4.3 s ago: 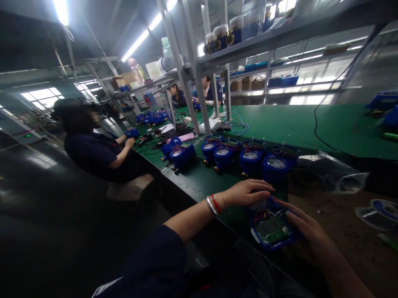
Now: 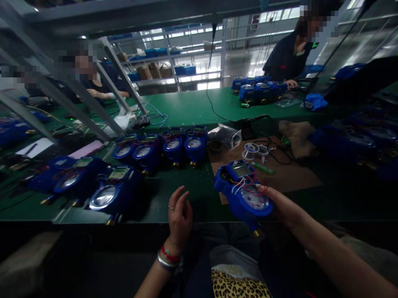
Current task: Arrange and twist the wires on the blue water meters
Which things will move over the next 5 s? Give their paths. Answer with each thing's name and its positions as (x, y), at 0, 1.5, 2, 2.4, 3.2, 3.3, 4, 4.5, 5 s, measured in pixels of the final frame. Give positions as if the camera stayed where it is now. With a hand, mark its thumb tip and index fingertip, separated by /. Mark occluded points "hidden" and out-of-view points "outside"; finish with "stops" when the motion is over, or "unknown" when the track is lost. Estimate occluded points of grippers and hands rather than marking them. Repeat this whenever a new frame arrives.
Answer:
blue water meter: (245, 193) (208, 193) stops
left hand: (186, 202)/(188, 193) (174, 194)/(176, 187) (173, 198)/(177, 189) (172, 199)/(178, 190) (191, 198)/(191, 184) (195, 197)/(197, 185) (178, 189)/(177, 187) (179, 188)/(175, 187) (178, 189)/(173, 189)
right hand: (254, 187)/(245, 190) (227, 142)/(228, 143) unknown

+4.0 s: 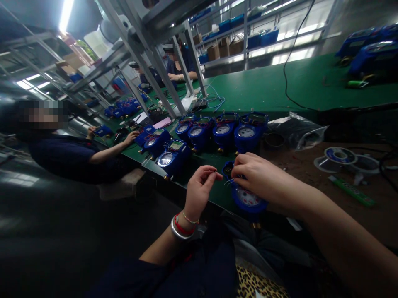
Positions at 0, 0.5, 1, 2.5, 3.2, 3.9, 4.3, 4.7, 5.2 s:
left hand: (217, 173)/(217, 171) (219, 173)/(215, 171) (217, 174)/(213, 171) (233, 178)/(231, 172) (231, 176)/(229, 176) (240, 170)/(236, 169) (242, 171)/(236, 170) stops
right hand: (233, 178)/(233, 181) (233, 173)/(230, 177) (232, 173)/(230, 177) (236, 175)/(232, 176) (237, 173)/(235, 176) (240, 170)/(239, 169) (237, 169)/(241, 174) (257, 147)/(256, 148) (267, 146)/(282, 128)

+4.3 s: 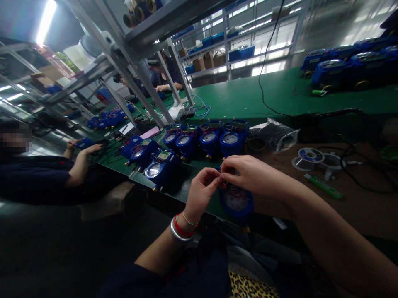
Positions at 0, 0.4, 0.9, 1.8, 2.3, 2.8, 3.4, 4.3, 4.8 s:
small round flux tin: (256, 145) (255, 144) (254, 143) (238, 183) (248, 171) (247, 162) (247, 152) stops
left hand: (226, 178)/(221, 177) (225, 177)/(223, 178) (225, 177)/(223, 179) (231, 183)/(230, 185) (226, 183)/(226, 185) (213, 183)/(212, 184) (214, 181)/(213, 181) (218, 187)/(218, 187) (217, 187)/(217, 190)
right hand: (221, 175)/(226, 180) (239, 153)/(239, 154) (251, 151)/(263, 133) (246, 191)/(234, 161) (247, 179)/(245, 147) unknown

